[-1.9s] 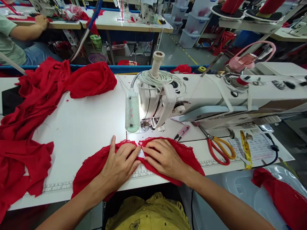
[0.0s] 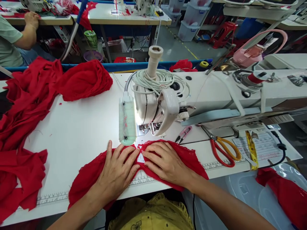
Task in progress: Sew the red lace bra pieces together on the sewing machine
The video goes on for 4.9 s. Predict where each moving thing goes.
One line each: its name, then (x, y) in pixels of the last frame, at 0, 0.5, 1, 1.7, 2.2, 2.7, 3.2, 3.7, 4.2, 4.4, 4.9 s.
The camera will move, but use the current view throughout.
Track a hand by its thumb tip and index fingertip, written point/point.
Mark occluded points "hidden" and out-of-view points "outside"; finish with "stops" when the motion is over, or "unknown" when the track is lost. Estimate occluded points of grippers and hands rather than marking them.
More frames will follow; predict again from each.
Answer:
pink thread snips: (183, 134) (183, 134) (183, 134) (183, 134) (181, 137) (166, 149) (157, 142) (148, 144) (146, 143) stops
left hand: (137, 163)/(140, 150) (127, 164)/(130, 149) (119, 154)/(118, 140) (129, 149)/(131, 141) (136, 147)/(135, 137) (136, 149)/(136, 144) (138, 148)/(139, 149) (136, 142)/(136, 150) (137, 142)/(138, 150) stops
right hand: (147, 160)/(143, 156) (147, 163)/(143, 158) (148, 162)/(141, 156) (147, 162)/(139, 155) (191, 135)/(179, 133) (166, 148)/(164, 136) (153, 143)/(153, 145) (149, 149)/(153, 151) (146, 148)/(153, 151) stops

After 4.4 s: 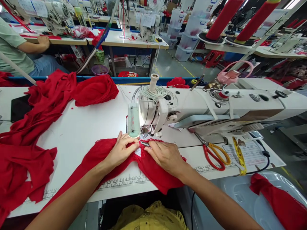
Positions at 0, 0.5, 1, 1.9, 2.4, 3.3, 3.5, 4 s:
pink thread snips: (146, 144) (146, 144) (146, 145) (145, 145) (148, 149) (146, 152) (147, 152) (150, 153)
right hand: (146, 148)/(153, 151) (146, 148)/(152, 150) (146, 148)/(152, 151) (146, 148)/(153, 150) (146, 150)/(149, 155) (143, 151)/(144, 159) (142, 151)/(144, 158) (142, 151)/(145, 154)

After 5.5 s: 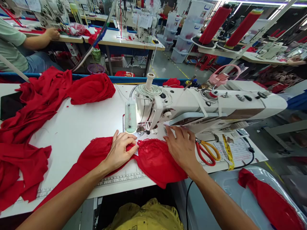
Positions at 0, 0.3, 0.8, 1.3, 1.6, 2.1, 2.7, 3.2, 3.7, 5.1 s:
red lace bra: (136, 154) (136, 155) (129, 149) (117, 148) (104, 141) (100, 142) (105, 142) (105, 141) (104, 150) (104, 150)
pink thread snips: (169, 130) (172, 136) stops
left hand: (137, 144)/(135, 148) (128, 147)/(125, 133) (120, 126)/(124, 125) (119, 163)/(120, 144) (98, 155)/(109, 145) (100, 161)/(107, 148) (108, 163)/(112, 149) (108, 164)/(113, 149) (103, 175)/(110, 162) (105, 174)/(110, 161)
right hand: (167, 136)/(166, 128) (152, 153)/(144, 148) (135, 168)/(130, 157) (140, 146)/(135, 148) (134, 144)/(127, 147) (122, 142)/(110, 142) (123, 131)/(113, 119) (124, 140)/(113, 132) (125, 157)/(112, 159) (125, 159)/(112, 162)

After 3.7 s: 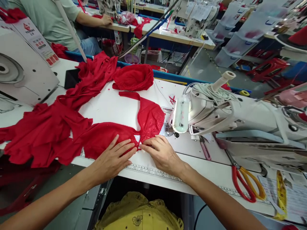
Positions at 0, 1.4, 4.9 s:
left hand: (130, 158)/(137, 149) (131, 158)/(137, 148) (55, 201)/(62, 197)
right hand: (152, 150)/(140, 147) (152, 152)/(139, 150) (37, 198)/(38, 197)

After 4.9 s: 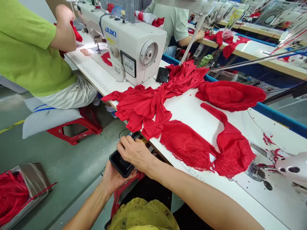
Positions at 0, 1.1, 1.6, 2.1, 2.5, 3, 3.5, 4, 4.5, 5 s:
white and pink marking pen: hidden hidden (142, 165) (275, 228) (269, 220) outside outside (254, 197) (261, 198) (270, 192)
pink pen cap: hidden hidden hidden (248, 229) (240, 225) (232, 220) hidden hidden hidden hidden
left hand: (120, 156)/(126, 157) (114, 161)/(123, 157) unknown
right hand: (123, 148)/(121, 147) (130, 147)/(130, 152) (142, 170)/(142, 162) outside/(303, 228) outside/(303, 225) unknown

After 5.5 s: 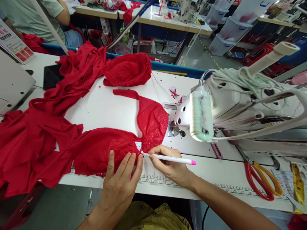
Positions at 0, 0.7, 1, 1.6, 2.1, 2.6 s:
white and pink marking pen: (170, 158) (170, 158) (170, 159) (191, 175) (197, 229) outside
pink pen cap: hidden hidden hidden (134, 198) (146, 216) outside
left hand: (133, 168)/(142, 158) (133, 168)/(143, 157) (133, 169)/(143, 157) (141, 186)/(144, 175) (152, 215)/(159, 210) outside
right hand: (151, 155)/(150, 158) (151, 154)/(150, 157) (151, 155)/(150, 158) (174, 174)/(166, 172) outside outside

